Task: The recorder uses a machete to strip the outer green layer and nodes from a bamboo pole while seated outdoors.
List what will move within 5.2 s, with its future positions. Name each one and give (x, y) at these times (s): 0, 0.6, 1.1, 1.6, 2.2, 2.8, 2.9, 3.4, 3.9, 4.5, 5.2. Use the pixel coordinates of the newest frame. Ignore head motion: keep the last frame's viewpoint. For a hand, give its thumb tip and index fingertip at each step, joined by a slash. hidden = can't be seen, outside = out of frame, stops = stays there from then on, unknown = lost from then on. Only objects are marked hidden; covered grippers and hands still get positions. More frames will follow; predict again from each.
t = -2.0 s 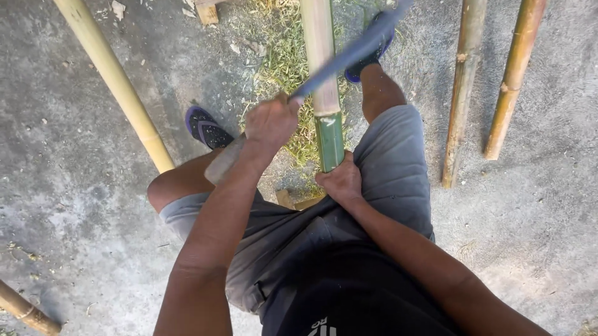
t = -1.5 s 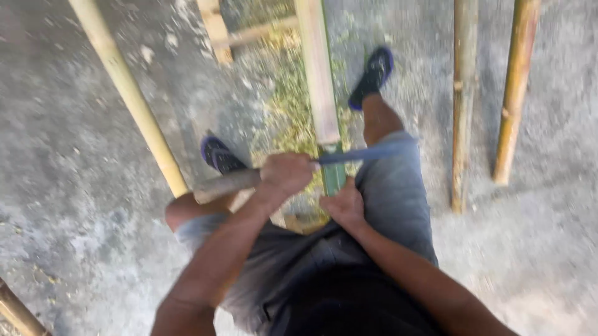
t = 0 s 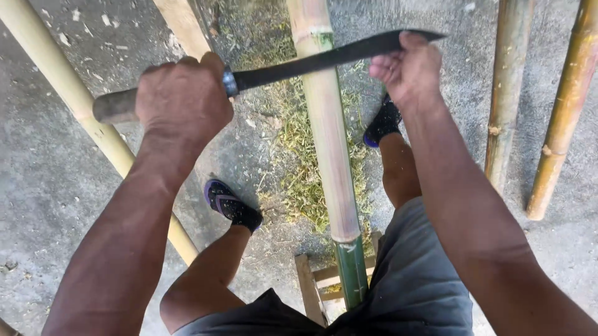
machete with wooden handle: (271, 75) (276, 69) (275, 74) (280, 56) (299, 72) (301, 67) (297, 60) (303, 66) (300, 31) (283, 50) (290, 60)
left hand: (213, 95)/(203, 94) (218, 79)/(210, 71) (218, 87)/(213, 81) (220, 74)/(215, 62) (222, 95)/(221, 87) (215, 88)/(219, 86) (217, 87)/(221, 86) (217, 90)/(220, 91) (220, 67)/(207, 57) (214, 86)/(212, 79) (214, 78)/(213, 72)
right hand: (406, 35)/(387, 40) (410, 38)/(387, 45) (407, 33)/(387, 42) (413, 4)/(394, 23) (422, 9)/(407, 22) outside/(400, 17) (419, 3)/(398, 20) (421, 4)/(402, 19) outside outside/(390, 13) outside/(392, 9)

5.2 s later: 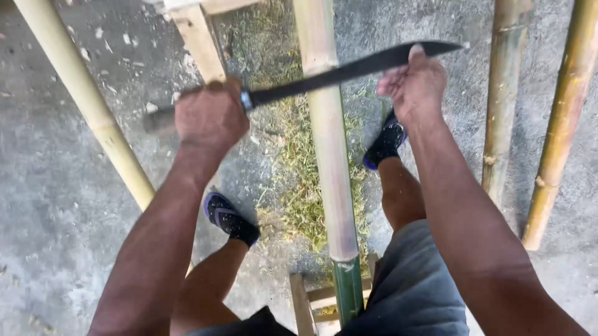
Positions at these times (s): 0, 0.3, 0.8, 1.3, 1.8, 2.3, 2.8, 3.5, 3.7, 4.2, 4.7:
machete with wooden handle: (304, 86) (301, 93) (304, 54) (290, 33) (295, 65) (299, 68) (311, 138) (294, 82) (313, 124) (313, 93) (325, 100)
partly peeled green bamboo pole: (331, 154) (331, 154) (331, 154) (324, 170) (327, 186) (330, 188) (335, 190) (328, 189) stops
left hand: (233, 99)/(232, 93) (230, 106)/(233, 95) (281, 87)/(273, 63) (281, 47)/(267, 56) (285, 85)/(266, 95) (292, 84)/(276, 95) (302, 138)/(286, 143) (287, 104)/(270, 111) (299, 120)/(283, 125) (306, 112)/(289, 122) (304, 125)/(293, 132)
right hand: (422, 33)/(400, 45) (420, 42)/(402, 54) (417, 15)/(406, 22) (309, 216)/(337, 185) (314, 214)/(338, 187) (316, 216)/(339, 189) (318, 213)/(340, 187) (317, 214)/(339, 188) (316, 213)/(339, 186) (318, 212)/(337, 191) (319, 213)/(340, 192)

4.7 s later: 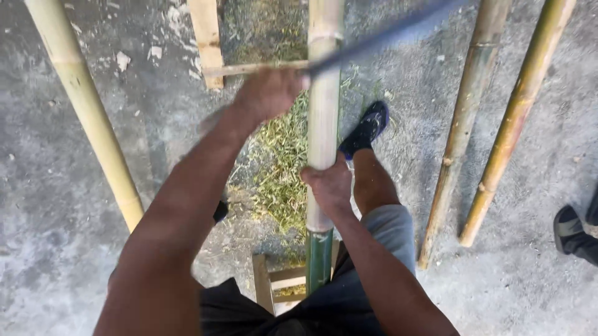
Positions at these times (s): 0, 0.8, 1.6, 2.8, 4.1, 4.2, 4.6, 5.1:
machete with wooden handle: (322, 65) (312, 112) (205, 159) (222, 226) (248, 186) (248, 182) (250, 197) (253, 218)
partly peeled green bamboo pole: (322, 131) (323, 133) (336, 111) (339, 124) (327, 79) (328, 75) (326, 87) (330, 103)
left hand: (300, 85)/(288, 94) (305, 108)/(289, 113) (223, 198)/(234, 212) (236, 222)/(236, 223) (264, 201)/(262, 200) (265, 200)/(263, 199) (266, 204)/(263, 202) (267, 232)/(267, 235)
right hand: (305, 172)/(325, 157) (309, 172)/(328, 154) outside (324, 239)/(345, 220) (310, 189)/(324, 173) (312, 188)/(326, 172) (311, 197)/(324, 182) (324, 190)/(350, 169)

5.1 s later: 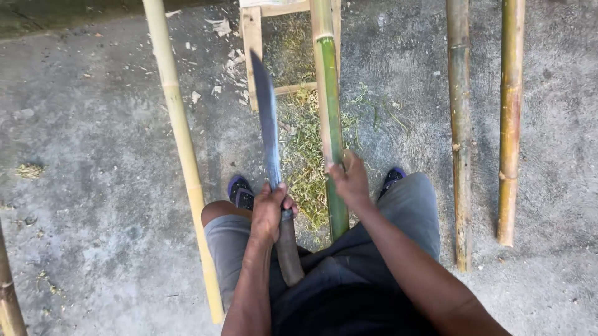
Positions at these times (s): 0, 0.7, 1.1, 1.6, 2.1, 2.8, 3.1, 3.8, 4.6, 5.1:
machete with wooden handle: (274, 173) (300, 170) (255, 167) (257, 184) (279, 188) (291, 202) (291, 196) (300, 194) stops
partly peeled green bamboo pole: (330, 112) (338, 78) stops
left hand: (284, 184)/(284, 189) (301, 210)/(300, 209) (271, 199)/(271, 201) (272, 190)/(270, 189) (294, 189)/(290, 191) (304, 197)/(301, 200) (305, 199)/(304, 202) (313, 199)/(313, 201) stops
right hand: (328, 166)/(347, 152) (322, 119)/(319, 122) (271, 178)/(271, 181) (408, 204)/(421, 191) (411, 190)/(437, 174) (413, 173)/(442, 160) (416, 172)/(447, 160) stops

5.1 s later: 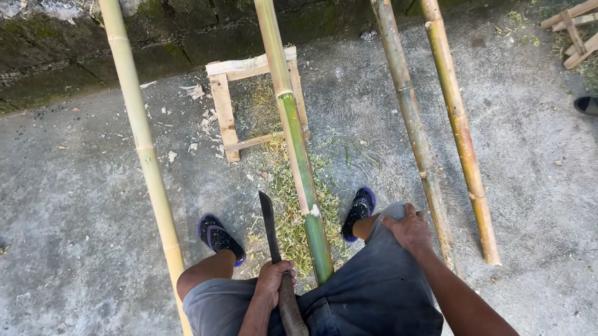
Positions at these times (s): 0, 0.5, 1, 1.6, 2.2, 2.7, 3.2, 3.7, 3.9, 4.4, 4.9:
machete with wooden handle: (278, 263) (276, 263) (271, 264) (276, 270) (279, 273) (285, 270) (282, 273) (267, 246) (256, 225) (283, 197) (271, 151)
partly peeled green bamboo pole: (294, 138) (294, 138) (294, 138) (294, 138) (294, 138) (294, 138) (294, 138) (301, 150) (298, 156) (287, 146) (287, 146)
left hand: (291, 262)/(291, 265) (290, 264)/(289, 266) (282, 271)/(282, 273) (290, 269)/(290, 272) (287, 268)/(288, 273) (293, 267)/(294, 271) (292, 268)/(293, 272) (283, 261)/(281, 259) (261, 221)/(266, 225) (283, 204)/(283, 215) (258, 157)/(250, 165)
right hand: (382, 221)/(408, 204) (466, 193)/(477, 181) (233, 333)/(206, 303) (390, 260)/(385, 249) (474, 247)/(469, 229) (453, 233)/(450, 220) (343, 241)/(355, 218) (312, 246)/(325, 230) (309, 251)/(323, 233) (301, 187)/(310, 153) (314, 138)/(315, 133)

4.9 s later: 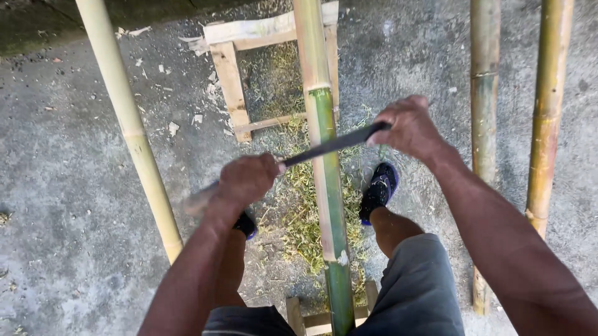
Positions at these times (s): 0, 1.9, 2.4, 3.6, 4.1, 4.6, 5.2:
machete with wooden handle: (299, 159) (287, 104) (302, 167) (304, 128) (293, 99) (301, 120) (319, 235)
left hand: (280, 169)/(267, 175) (290, 110)/(269, 118) (299, 175)/(279, 183) (297, 135)/(274, 148) (295, 104)/(272, 111) (297, 126)/(274, 135) (313, 241)/(290, 249)

